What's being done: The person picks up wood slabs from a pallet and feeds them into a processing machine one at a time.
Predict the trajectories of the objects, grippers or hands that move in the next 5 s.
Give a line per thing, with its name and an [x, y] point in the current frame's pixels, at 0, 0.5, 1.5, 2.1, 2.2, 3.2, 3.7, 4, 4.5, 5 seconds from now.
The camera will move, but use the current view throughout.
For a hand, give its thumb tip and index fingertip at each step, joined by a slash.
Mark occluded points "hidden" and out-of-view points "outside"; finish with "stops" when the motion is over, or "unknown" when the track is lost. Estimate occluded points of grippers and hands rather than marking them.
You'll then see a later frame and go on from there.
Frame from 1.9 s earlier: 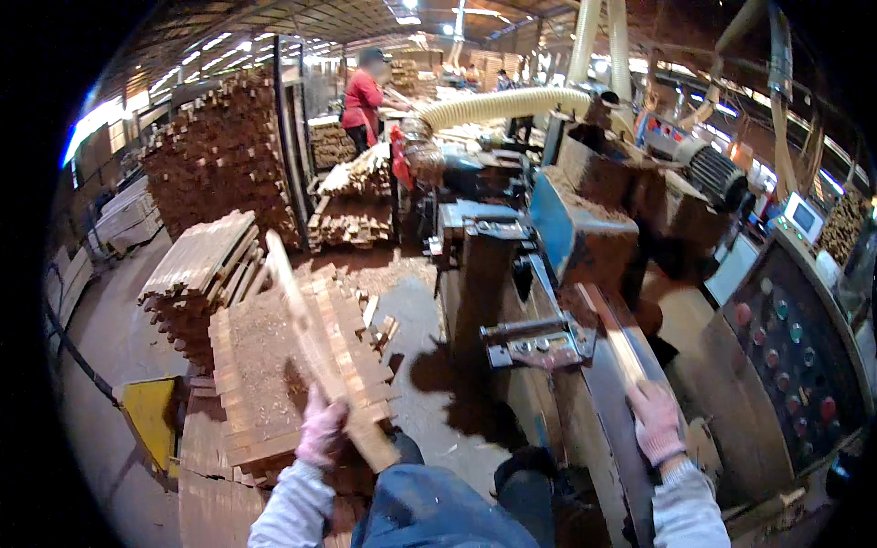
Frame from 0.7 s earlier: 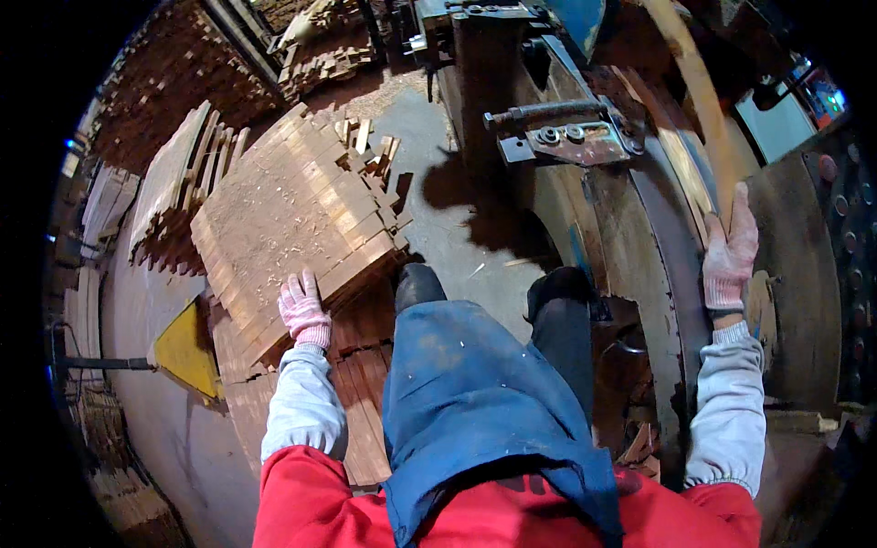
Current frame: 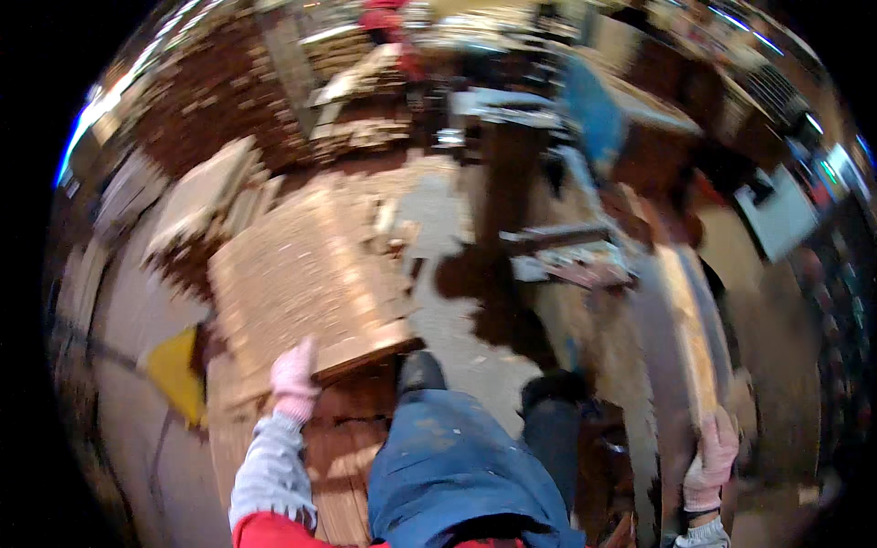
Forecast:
wood slab: [691, 329] [670, 287] hidden hidden hidden hidden hidden hidden hidden hidden
wood slab: [336, 369] [562, 257] [670, 252] [645, 193] [645, 193] hidden hidden hidden hidden hidden
wood slab: [333, 359] [569, 241] [701, 192] [682, 315] [680, 305] [636, 198] hidden hidden hidden hidden
wood slab: hidden hidden hidden [321, 354] [323, 355] [692, 378] [661, 256] [644, 215] hidden hidden
wood slab: hidden hidden [326, 346] [321, 344] [324, 344] [724, 367] [686, 209] [693, 390] [669, 269] [656, 234]
wood slab: hidden hidden hidden hidden hidden hidden hidden hidden [352, 332] [676, 394]
wood slab: hidden hidden hidden hidden hidden [332, 344] [322, 332] [319, 337] [338, 337] [687, 391]
left hand: [306, 361]/[308, 341] [634, 344]/[639, 334] [330, 366]/[309, 323] [313, 368]/[306, 332] [313, 366]/[307, 329] [435, 343]/[459, 316] [315, 348]/[300, 307] [302, 332]/[299, 308] [349, 333]/[363, 300] [618, 363]/[667, 333]
right hand: [707, 442]/[710, 419] [661, 419]/[690, 360] [691, 334]/[725, 301] [700, 420]/[700, 402] [698, 406]/[697, 388] [687, 507]/[722, 480] [692, 355]/[720, 322] [690, 517]/[709, 492] [690, 358]/[690, 328] [677, 514]/[712, 478]

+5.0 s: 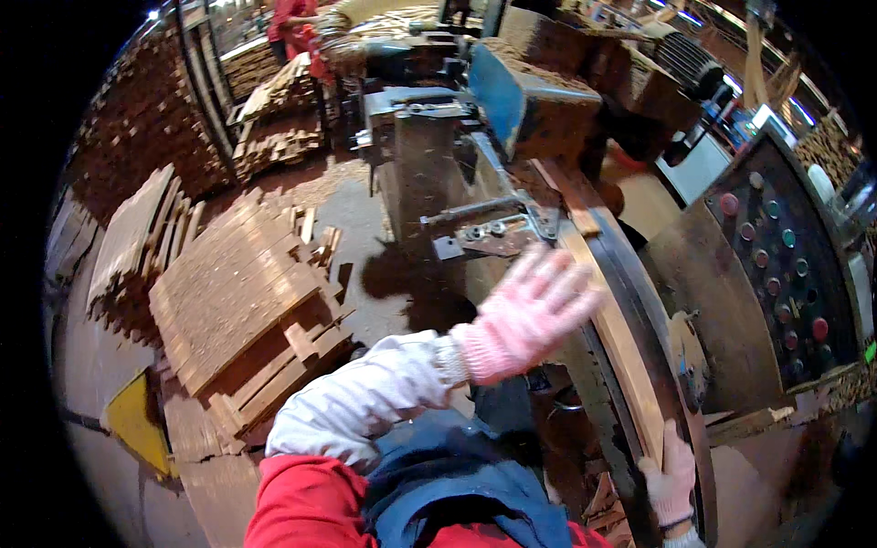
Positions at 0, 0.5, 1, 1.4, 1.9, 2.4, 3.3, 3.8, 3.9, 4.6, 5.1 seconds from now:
wood slab: [615, 348] [600, 261] [547, 185] hidden hidden hidden hidden hidden hidden hidden hidden
wood slab: [625, 342] [664, 180] [626, 298] [605, 258] [580, 228] hidden hidden hidden hidden hidden hidden
wood slab: hidden hidden [262, 345] [257, 351] [472, 247] [625, 331] [557, 187] hidden hidden hidden hidden
wood slab: [255, 338] [255, 338] [255, 333] [252, 340] [475, 241] [651, 327] [635, 357] [589, 227] [590, 241] hidden hidden
wood slab: hidden hidden hidden hidden hidden hidden [245, 339] [326, 288] [383, 266] [617, 298] [583, 216]
wood slab: hidden hidden hidden [236, 325] [236, 325] [236, 325] [240, 326] [322, 280] [383, 259] [662, 255] [638, 260]
left hand: [549, 323]/[590, 287] [281, 355]/[259, 355] [262, 338]/[251, 334] [244, 344]/[248, 348] [503, 274]/[500, 275] [361, 295]/[360, 296] [238, 317]/[244, 321] [320, 286]/[323, 284] [401, 268]/[400, 268] [294, 298]/[296, 307] [239, 307]/[239, 315]
right hand: [646, 462]/[672, 421] [652, 325]/[673, 296] [659, 431]/[669, 404] [643, 370]/[640, 346] [568, 389]/[582, 329] [665, 448]/[688, 420] [663, 472]/[674, 449] [596, 304]/[596, 272] [558, 334]/[567, 281] [663, 402]/[690, 375] [657, 386]/[674, 358]

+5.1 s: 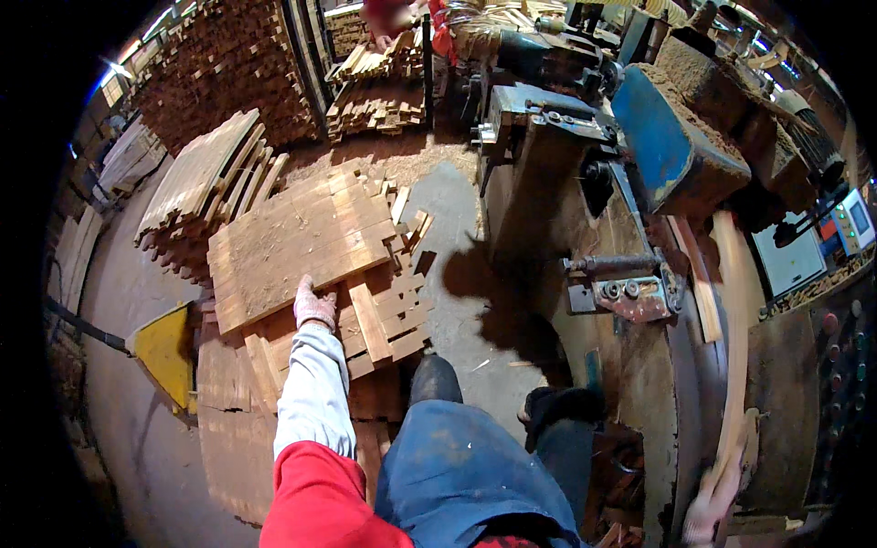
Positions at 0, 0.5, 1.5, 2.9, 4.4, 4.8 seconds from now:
wood slab: [736, 342] [711, 339] [670, 249] hidden hidden hidden
wood slab: [311, 293] [319, 320] [705, 410] hidden hidden hidden
wood slab: [308, 286] [317, 314] [735, 405] [713, 304] hidden hidden
wood slab: hidden hidden hidden [263, 175] [688, 255] hidden
wood slab: hidden hidden hidden [272, 157] [729, 369] [719, 337]
wood slab: hidden hidden hidden [329, 357] [309, 332] [310, 339]
left hand: [308, 280]/[305, 285] [326, 312]/[332, 316] [395, 238]/[376, 222] [306, 172]/[282, 161] [298, 325]/[308, 329] [296, 337]/[302, 334]
right hand: [713, 468]/[735, 445] [714, 443]/[724, 422] [697, 530]/[724, 511] [709, 370]/[721, 348] [690, 489]/[718, 460] [708, 437]/[719, 417]

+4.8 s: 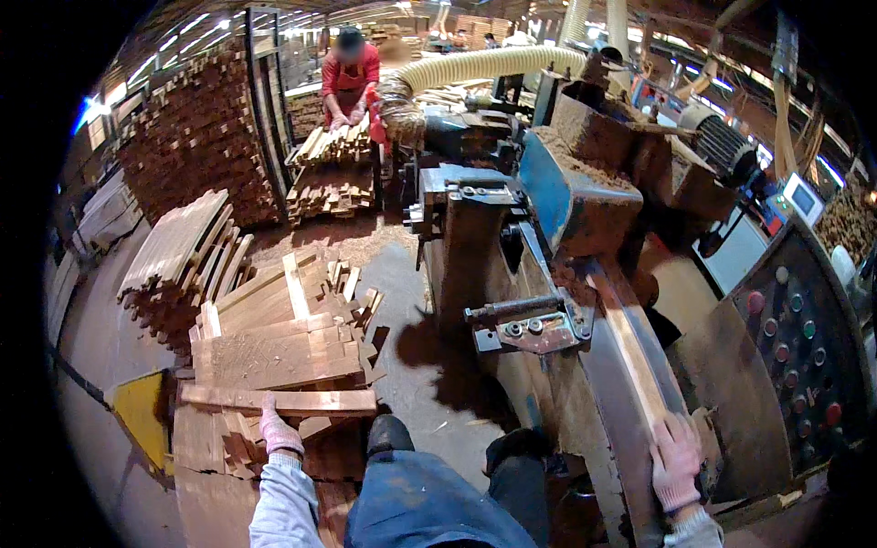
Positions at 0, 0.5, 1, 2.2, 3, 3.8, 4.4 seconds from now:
wood slab: [632, 351] [604, 311] hidden hidden hidden hidden hidden
wood slab: [278, 406] [463, 329] [645, 422] hidden hidden hidden hidden
wood slab: [278, 397] [470, 318] [677, 412] [626, 338] [594, 283] hidden hidden
wood slab: hidden hidden hidden [280, 398] [644, 460] [590, 281] hidden
wood slab: [279, 377] [279, 377] [279, 377] [279, 391] [660, 453] [627, 320] [626, 332]
wood slab: hidden hidden hidden hidden hidden [267, 372] [303, 383]
wood slab: hidden hidden hidden [264, 369] [264, 369] [265, 362] [302, 375]
left hand: [266, 393]/[271, 392] [509, 359]/[503, 350] [429, 397]/[427, 389] [278, 383]/[284, 384] [530, 396]/[524, 382] [275, 358]/[282, 365] [301, 379]/[306, 381]
right hand: [655, 447]/[661, 426] [562, 470]/[581, 412] [668, 532]/[697, 504] [657, 441]/[658, 419] outside/[682, 539] [650, 454]/[668, 422] [648, 422]/[649, 399]

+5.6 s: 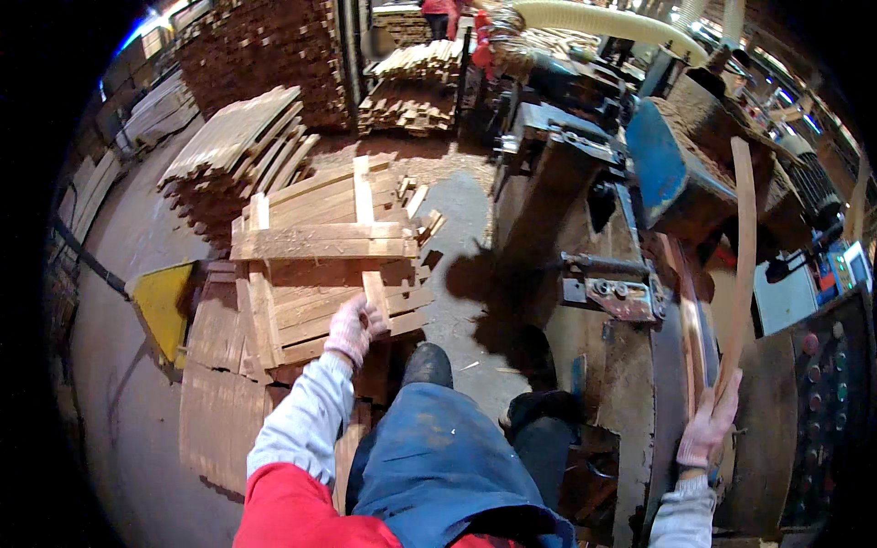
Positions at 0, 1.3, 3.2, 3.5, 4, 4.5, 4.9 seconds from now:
wood slab: [744, 267] [668, 320] hidden hidden hidden hidden hidden
wood slab: [323, 249] [545, 296] [698, 310] [699, 301] hidden hidden hidden
wood slab: hidden [296, 256] [371, 266] [600, 294] [677, 409] [679, 307] [679, 307]
wood slab: [323, 234] [323, 234] [380, 256] [622, 292] [712, 399] [721, 273] [682, 425]
wood slab: [262, 281] [262, 281] [262, 281] [262, 281] [262, 281] [257, 266] [247, 267]
left hand: [361, 296]/[361, 305] [614, 350]/[605, 343] [391, 283]/[396, 289] [623, 374]/[616, 363] [394, 315]/[380, 300] [262, 321]/[235, 311] [262, 327]/[248, 320]
right hand: [710, 401]/[736, 378] [649, 434]/[668, 385] [690, 394]/[697, 372] [631, 455]/[665, 417] [674, 533]/[701, 515] [705, 423]/[728, 401] [667, 541]/[683, 524]

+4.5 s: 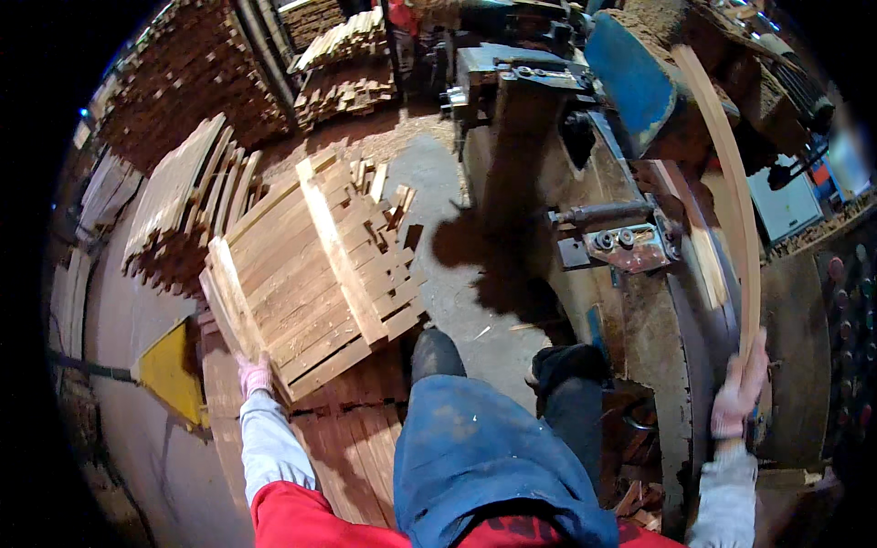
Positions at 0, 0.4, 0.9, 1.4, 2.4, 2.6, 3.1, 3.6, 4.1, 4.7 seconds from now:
wood slab: [734, 199] [716, 366] [700, 270] hidden hidden hidden hidden hidden hidden hidden
wood slab: [241, 304] [231, 309] [342, 313] [725, 358] [731, 341] [717, 336] [698, 260] hidden hidden hidden
wood slab: [338, 252] [338, 252] [338, 252] [338, 252] [329, 234] [331, 223] [488, 246] [712, 411] [697, 242] [667, 175]
wood slab: [223, 322] [223, 322] [223, 322] [223, 322] [312, 236] [317, 225] [484, 280] [735, 415] [792, 190] [761, 372]
left hand: [265, 356]/[237, 355] [267, 361]/[251, 359] [398, 345]/[358, 317] [428, 295]/[402, 278] [349, 263]/[305, 263] [359, 268]/[311, 261] [550, 302]/[479, 264] [489, 313]/[463, 289] [325, 347]/[333, 351] [307, 355]/[316, 356]
right hand: [739, 364]/[760, 339] [715, 488]/[729, 470] [718, 293]/[720, 260] [712, 487]/[745, 459] [716, 485]/[735, 465] [721, 474]/[729, 457] [670, 348]/[681, 287] [704, 517]/[738, 484] [730, 309]/[773, 290] [712, 479]/[750, 454]

